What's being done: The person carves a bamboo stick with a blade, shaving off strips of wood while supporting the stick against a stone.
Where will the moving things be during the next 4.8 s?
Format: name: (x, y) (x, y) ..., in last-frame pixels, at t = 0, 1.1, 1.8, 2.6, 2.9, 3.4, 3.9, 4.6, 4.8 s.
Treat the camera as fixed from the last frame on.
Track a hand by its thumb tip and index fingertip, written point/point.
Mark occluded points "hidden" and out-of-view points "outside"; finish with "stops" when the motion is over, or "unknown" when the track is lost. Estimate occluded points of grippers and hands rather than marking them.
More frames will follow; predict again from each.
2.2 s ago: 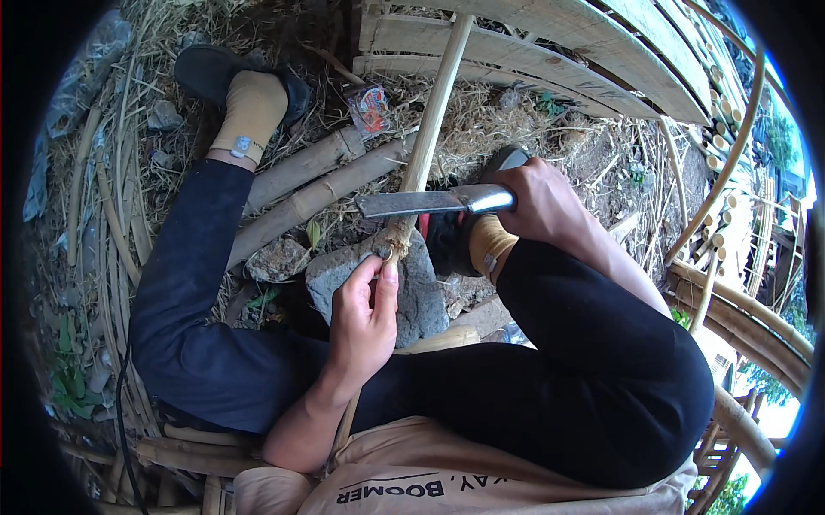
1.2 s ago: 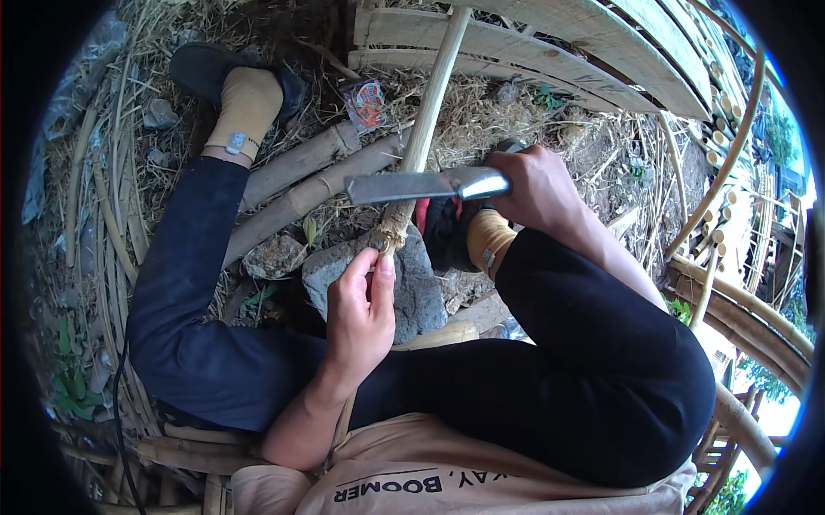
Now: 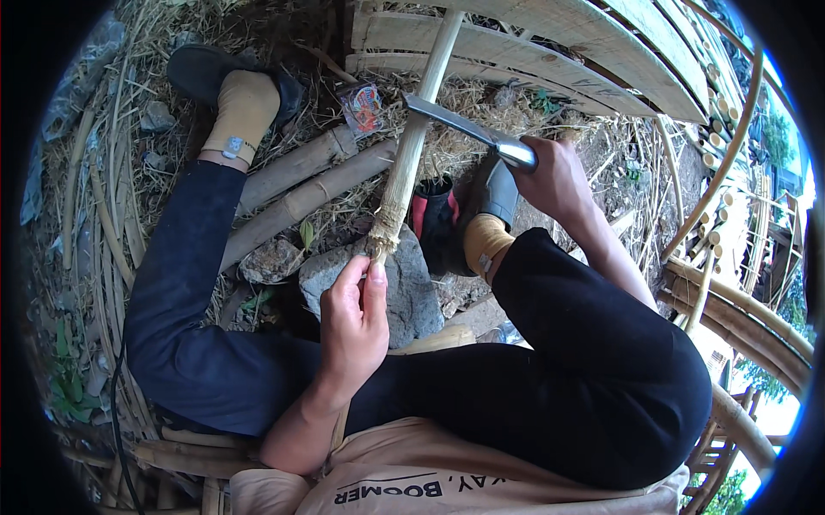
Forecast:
pale bamboo stick: (391, 216) (408, 239) (422, 246) (437, 261) (430, 260) (429, 258) (426, 264) stops
broad knife with metal handle: (480, 133) (518, 101) (481, 159) (526, 133) (519, 129) (515, 134) (516, 137) (474, 164) (508, 131)
left hand: (382, 268)/(384, 283) (394, 291)/(391, 305) (405, 295)/(407, 320) (416, 317)/(415, 336) (411, 317)/(405, 338) (408, 317)/(409, 333) (408, 314)/(407, 338) (409, 311)/(410, 333) (406, 308)/(407, 329)
right hand: (519, 165)/(520, 157) (556, 136)/(553, 127) (537, 176)/(539, 168) (569, 156)/(567, 149) (567, 152)/(566, 142) (559, 156)/(556, 143) (560, 152)/(560, 143) (543, 175)/(544, 166) (554, 161)/(555, 155)

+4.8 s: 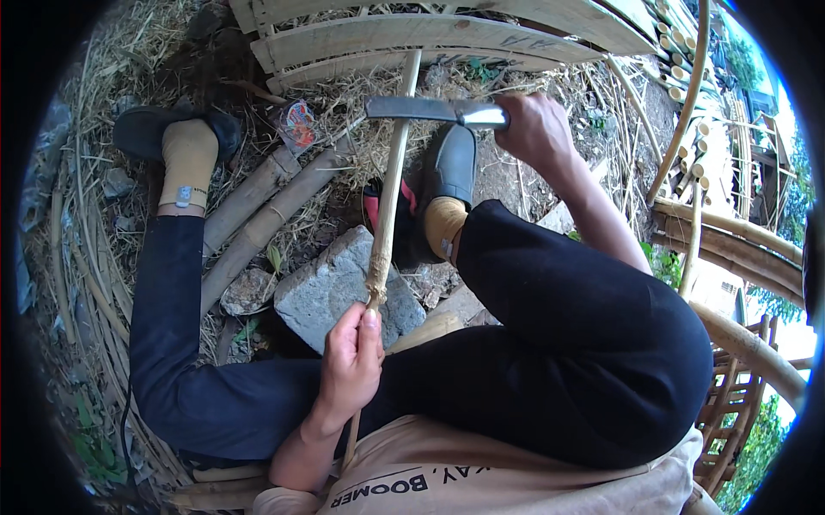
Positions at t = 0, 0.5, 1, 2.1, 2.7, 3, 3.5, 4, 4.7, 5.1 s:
pale bamboo stick: (380, 264) (386, 269) (383, 262) (365, 246) (360, 250) (362, 250) (379, 258) (388, 262) (377, 259) (390, 260)
broad knife with metal handle: (443, 111) (447, 93) (445, 108) (418, 126) (414, 156) (406, 175) (410, 168) (440, 111) (442, 107) (459, 99)
left hand: (372, 311)/(378, 331) (379, 316)/(385, 336) (377, 310)/(382, 330) (361, 295)/(366, 316) (362, 297)/(360, 322) (361, 295)/(367, 317) (364, 304)/(385, 321) (373, 310)/(390, 312) (367, 311)/(389, 319) (378, 322)/(389, 335)
right hand: (498, 129)/(497, 123) (503, 111)/(503, 109) (495, 133)/(496, 129) (437, 153)/(463, 151) (443, 176)/(453, 167) (449, 191)/(452, 180) (458, 155)/(458, 147) (443, 141)/(470, 145) (472, 128)/(482, 126) (483, 125)/(489, 124)

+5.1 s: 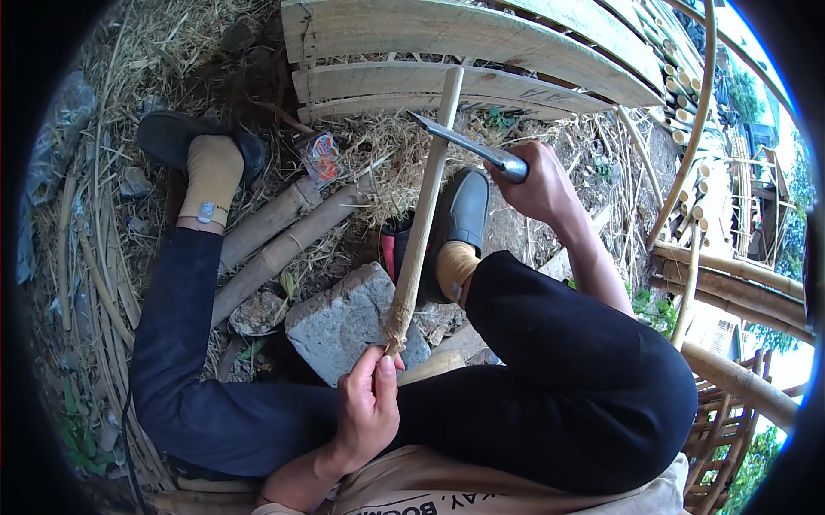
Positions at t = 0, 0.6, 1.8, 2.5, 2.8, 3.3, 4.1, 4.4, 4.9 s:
pale bamboo stick: (404, 299) (408, 304) (415, 305) (420, 315) (407, 305) (404, 304) (423, 325) (417, 311) (366, 282)
broad knife with metal handle: (477, 148) (475, 154) (502, 143) (513, 132) (552, 115) (497, 139) (522, 105) (563, 129) (424, 176)
left hand: (389, 357)/(398, 369) (394, 361)/(402, 376) (398, 357)/(401, 377) (404, 368)/(403, 381) (393, 357)/(394, 368) (390, 351)/(403, 359) (407, 372)/(410, 384) (402, 360)/(406, 370) (366, 335)/(374, 345)
right hand: (498, 176)/(503, 175) (507, 178)/(509, 171) (532, 169)/(530, 163) (545, 155)/(541, 145) (577, 143)/(576, 136) (531, 164)/(526, 151) (551, 137)/(547, 129) (569, 154)/(569, 147) (481, 188)/(483, 183)

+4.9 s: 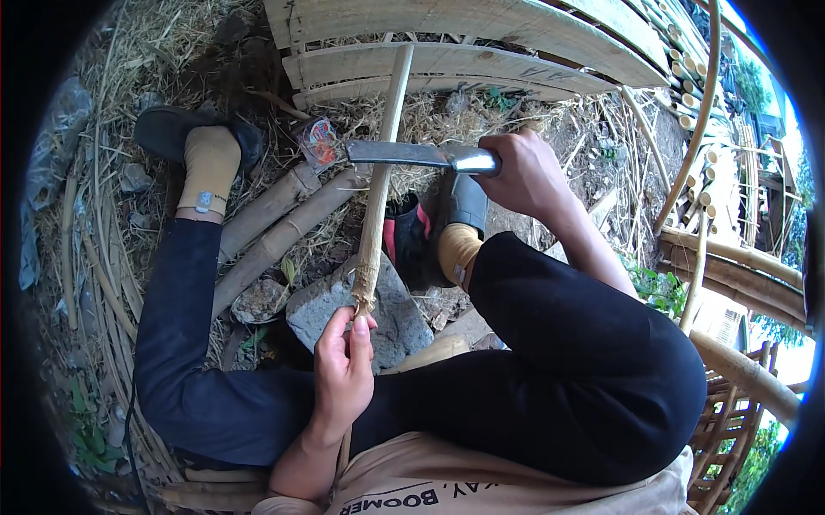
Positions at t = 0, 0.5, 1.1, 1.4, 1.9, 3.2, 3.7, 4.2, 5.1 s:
pale bamboo stick: (369, 264) (386, 276) (388, 275) (389, 278) (405, 284) (397, 284) (402, 280) stops
broad knife with metal handle: (428, 156) (447, 142) (456, 137) (460, 137) (487, 135) (471, 139) (485, 134) (486, 123) (497, 122)
left hand: (368, 319)/(377, 329) (377, 327)/(381, 337) (381, 329)/(383, 333) (381, 332)/(383, 335) (390, 336)/(391, 340) stops
right hand: (487, 168)/(489, 162) (493, 161)/(493, 154) (503, 151)/(502, 143) (503, 145)/(504, 135) (524, 149)/(517, 129) (521, 155)/(520, 149) (523, 150)/(529, 148) (529, 149)/(529, 144) (530, 152)/(532, 149)

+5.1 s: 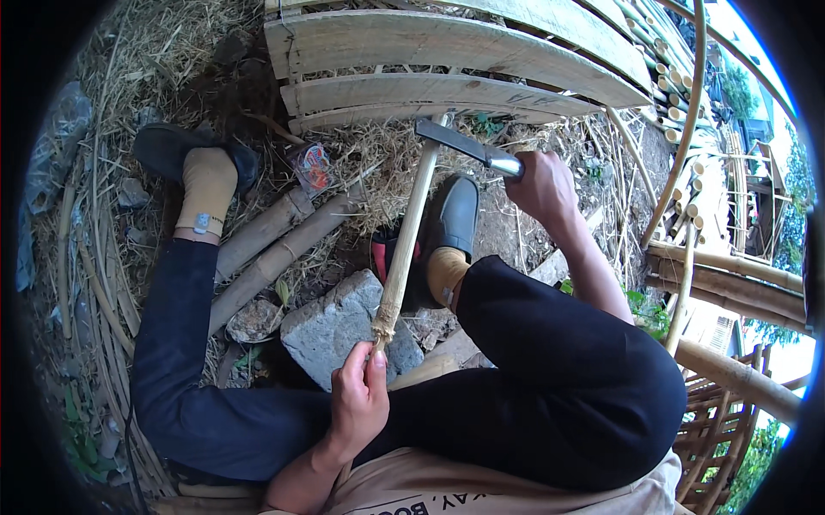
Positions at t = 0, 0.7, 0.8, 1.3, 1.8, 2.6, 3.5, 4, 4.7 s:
pale bamboo stick: (389, 306) (391, 310) (387, 308) (393, 311) (393, 304) (381, 304) (340, 290) (349, 290) (368, 303)
broad knife with metal handle: (474, 149) (463, 177) (467, 149) (469, 170) (467, 162) (465, 158) (400, 136) (403, 122) (446, 149)
left hand: (379, 351)/(379, 361) (377, 357)/(381, 368) (380, 358)/(384, 370) (383, 356)/(384, 367) (380, 348)/(383, 363) (372, 351)/(379, 370) (343, 332)/(351, 352) (345, 331)/(353, 353) (366, 349)/(368, 368)
right hand: (507, 177)/(508, 174) (500, 182)/(498, 177) (505, 176)/(502, 169) (506, 183)/(505, 181) (486, 192)/(503, 185) (497, 180)/(507, 177) (441, 154)/(454, 143) (452, 141)/(452, 130) (482, 173)/(479, 165)

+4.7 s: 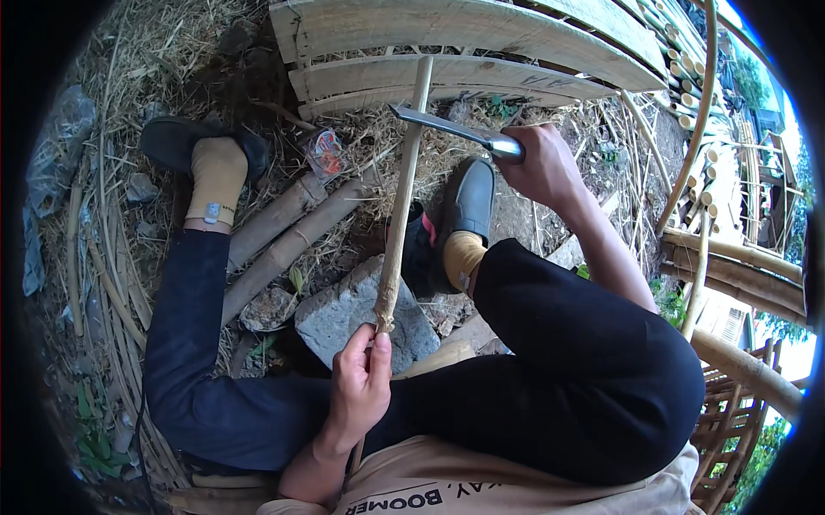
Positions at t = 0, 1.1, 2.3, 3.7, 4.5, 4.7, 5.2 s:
pale bamboo stick: (388, 288) (404, 292) (405, 293) (421, 292) (428, 300) (392, 276) (387, 279)
broad knife with metal handle: (467, 133) (482, 121) (462, 169) (487, 159) (554, 132) (560, 146) (454, 179)
left hand: (385, 336)/(387, 355) (400, 344)/(394, 355) (399, 342)/(396, 352) (409, 345)/(404, 351) (404, 352)/(404, 350) (382, 335)/(384, 336) (358, 321)/(386, 341)
right hand: (503, 157)/(500, 149) (517, 144)/(513, 133) (503, 179)/(500, 169) (516, 179)/(517, 173) (570, 157)/(571, 155) (558, 168)/(567, 177) (493, 193)/(499, 183)

